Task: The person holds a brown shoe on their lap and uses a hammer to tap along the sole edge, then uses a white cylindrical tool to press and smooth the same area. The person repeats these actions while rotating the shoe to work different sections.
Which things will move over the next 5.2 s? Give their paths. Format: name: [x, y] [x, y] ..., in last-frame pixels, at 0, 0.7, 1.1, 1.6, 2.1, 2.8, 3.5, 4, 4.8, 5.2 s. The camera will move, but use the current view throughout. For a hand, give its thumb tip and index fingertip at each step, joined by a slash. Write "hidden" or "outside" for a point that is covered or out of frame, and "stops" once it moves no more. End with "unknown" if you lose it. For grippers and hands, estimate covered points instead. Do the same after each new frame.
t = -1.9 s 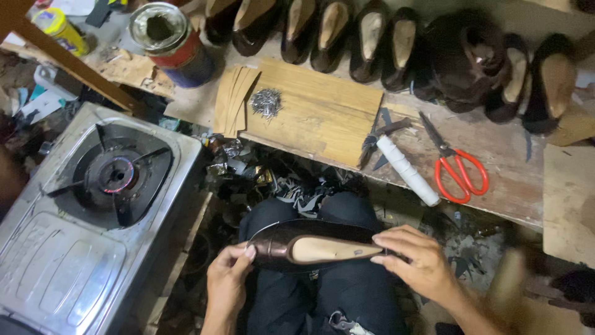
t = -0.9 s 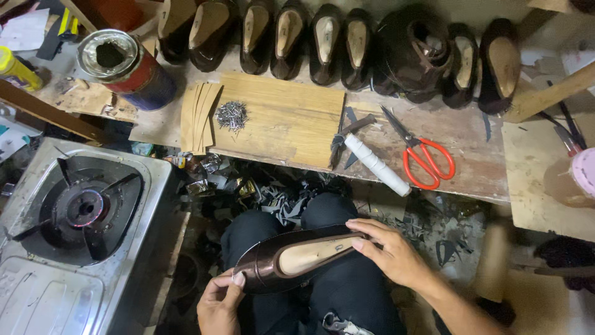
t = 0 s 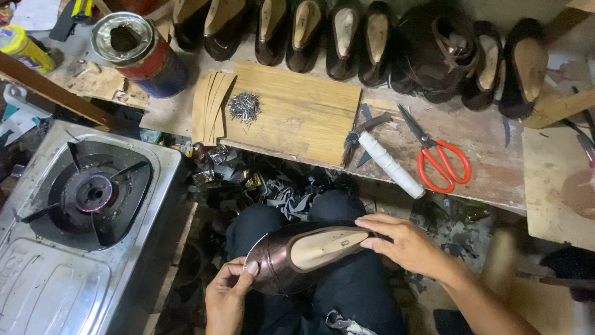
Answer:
brown shoe on a last: [309, 254] [309, 255] [312, 258] [316, 267] [311, 269] [309, 272] [307, 271] [310, 268] [322, 234] [300, 295]
left hand: [252, 268]/[250, 273] [250, 268]/[252, 274] [246, 270]/[247, 278] [252, 285]/[251, 291] [241, 275]/[241, 281] [239, 278]/[240, 285] [236, 276]/[236, 281] [239, 271]/[239, 278] [270, 266]/[274, 274] [288, 303]/[281, 259]
right hand: [367, 246]/[359, 224] [372, 252]/[367, 227] [371, 265]/[360, 231] [370, 272]/[366, 247] [378, 273]/[360, 248] [377, 277]/[366, 254] [370, 279]/[364, 261] [380, 268]/[371, 247] [298, 286]/[290, 270] [310, 299]/[308, 270]

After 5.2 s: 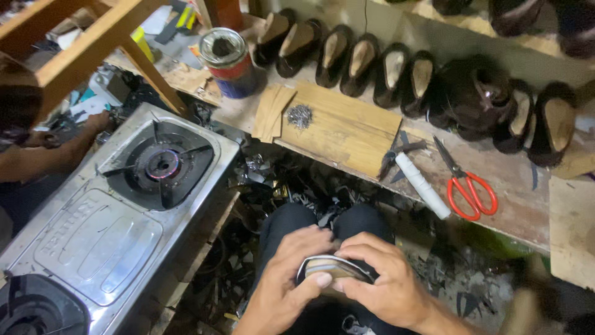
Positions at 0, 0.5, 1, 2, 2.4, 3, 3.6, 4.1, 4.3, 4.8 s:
brown shoe on a last: [333, 277] [327, 292] [324, 291] outside outside outside outside [346, 317] [358, 310] [368, 308]
lasting pliers with white-wrapped grips: [357, 327] [376, 322] [393, 318] outside outside outside outside [406, 327] [406, 325] outside
left hand: [322, 281]/[320, 244] [322, 268]/[322, 250] [317, 261]/[314, 246] outside/[385, 315] outside/[398, 329] outside outside [371, 321]/[374, 288] [371, 322]/[369, 282] [376, 315]/[381, 286]
right hand: [340, 284]/[342, 257] [349, 301]/[350, 277] [385, 332]/[384, 293] outside outside outside outside outside/[410, 332] [397, 334]/[405, 332] outside

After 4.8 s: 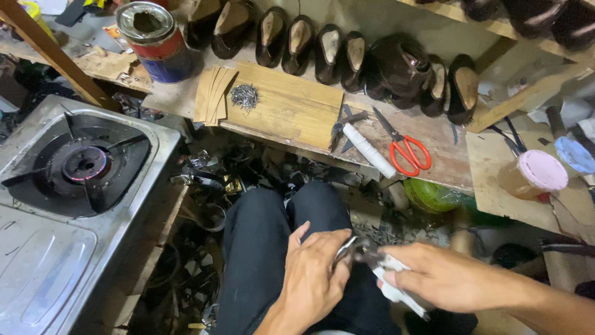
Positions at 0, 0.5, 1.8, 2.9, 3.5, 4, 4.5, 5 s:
brown shoe on a last: [337, 256] [341, 259] [313, 263] [312, 273] [309, 271] [305, 261] [299, 261] [300, 255]
lasting pliers with white-wrapped grips: [386, 270] [386, 272] [343, 250] [335, 262] [327, 253] [397, 278] [323, 253] hidden
left hand: [344, 261]/[345, 233] [348, 271]/[351, 240] [310, 240]/[318, 212] [312, 234]/[317, 233] [299, 251]/[308, 218] [291, 243]/[302, 210] [287, 239]/[295, 203] [285, 226]/[292, 210]
right hand: [388, 278]/[382, 277] [383, 282]/[387, 284] [339, 256]/[343, 258] [338, 274]/[348, 275] [326, 262]/[334, 260] [340, 267]/[341, 256] [324, 267]/[327, 259] [345, 298]/[345, 288]

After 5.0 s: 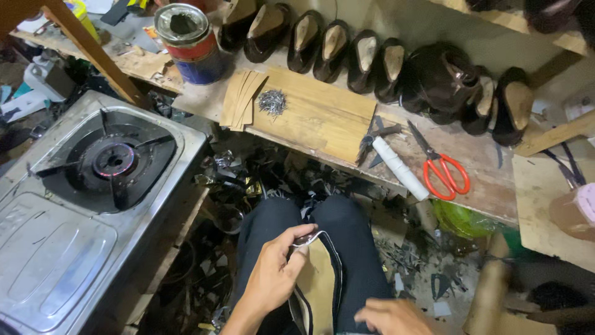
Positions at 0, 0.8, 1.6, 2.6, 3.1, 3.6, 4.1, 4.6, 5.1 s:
brown shoe on a last: [317, 282] [300, 240] [306, 249] [323, 285] [321, 288] [323, 282] [319, 275] [323, 280] [322, 279]
hammer with white-wrapped handle: [395, 163] [395, 163] [395, 163] [395, 163] [395, 163] [395, 163] [395, 169] [395, 298] [382, 292]
small metal nail: hidden [283, 99] [312, 166] [321, 243] [317, 242] [316, 240] [314, 236] [317, 238] hidden
left hand: [303, 248]/[312, 230] [287, 226]/[295, 211] [293, 229]/[303, 213] [314, 252]/[320, 229] [312, 248]/[316, 235] [316, 245]/[311, 240] [311, 238]/[307, 239] [316, 242]/[313, 241] [317, 252]/[312, 231]
right hand: [362, 330]/[363, 318] [276, 98]/[281, 87] [313, 163]/[312, 161] [334, 244]/[336, 238] [331, 239]/[333, 236] [348, 211]/[350, 211] [399, 192]/[410, 168] [376, 280]/[374, 267] [375, 284]/[374, 268]

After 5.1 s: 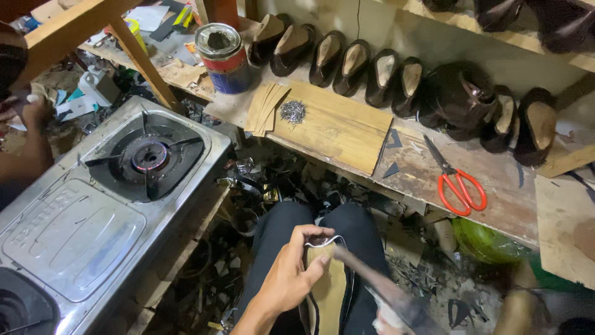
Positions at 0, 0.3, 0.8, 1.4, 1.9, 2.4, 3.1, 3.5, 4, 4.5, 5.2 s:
brown shoe on a last: [328, 284] [324, 279] [324, 274] [318, 277] [316, 278] [297, 250] [311, 275] [304, 273] [300, 271] [303, 269] [294, 270]
hammer with white-wrapped handle: [390, 307] [393, 299] [390, 290] [397, 232] [415, 195] stops
left hand: [325, 256]/[322, 236] [321, 253]/[319, 230] [322, 251]/[320, 228] [312, 257]/[312, 230] [307, 259]/[296, 227] [278, 225]/[264, 199] [261, 252]/[276, 237] [266, 260]/[266, 237] [263, 259]/[266, 244] stops
right hand: [383, 297]/[383, 281] [395, 299]/[397, 281] [379, 294]/[380, 272] [394, 249]/[403, 230] [391, 224]/[391, 208] outside/[384, 328] [355, 319]/[369, 286] [351, 325]/[363, 292] [357, 325]/[363, 296] [344, 312]/[357, 279] [339, 318]/[353, 292]

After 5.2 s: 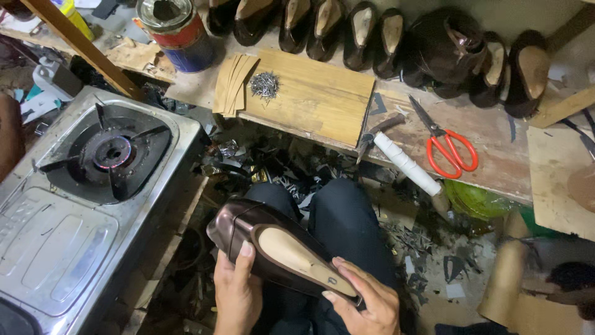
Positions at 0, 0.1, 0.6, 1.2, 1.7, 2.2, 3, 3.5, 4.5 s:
brown shoe on a last: [281, 251] [281, 257] [314, 282] [321, 289] [322, 294] [309, 286] [313, 238] [305, 243] [306, 241]
lasting pliers with white-wrapped grips: hidden hidden hidden hidden hidden hidden [389, 313] [374, 254] [382, 242]
left hand: [245, 245]/[246, 228] [245, 244]/[249, 229] [294, 277]/[298, 250] [286, 292]/[286, 290] [284, 282]/[305, 276] [268, 269]/[310, 260] [348, 261]/[339, 230] [348, 260]/[337, 241] [348, 260]/[344, 235]
right hand: [332, 294]/[343, 266] [331, 309]/[337, 273] [344, 269]/[333, 267] [360, 288]/[360, 284] [352, 275]/[344, 272] [343, 267]/[333, 264] [392, 325]/[390, 316] [370, 248]/[365, 250] [377, 250]/[379, 246]

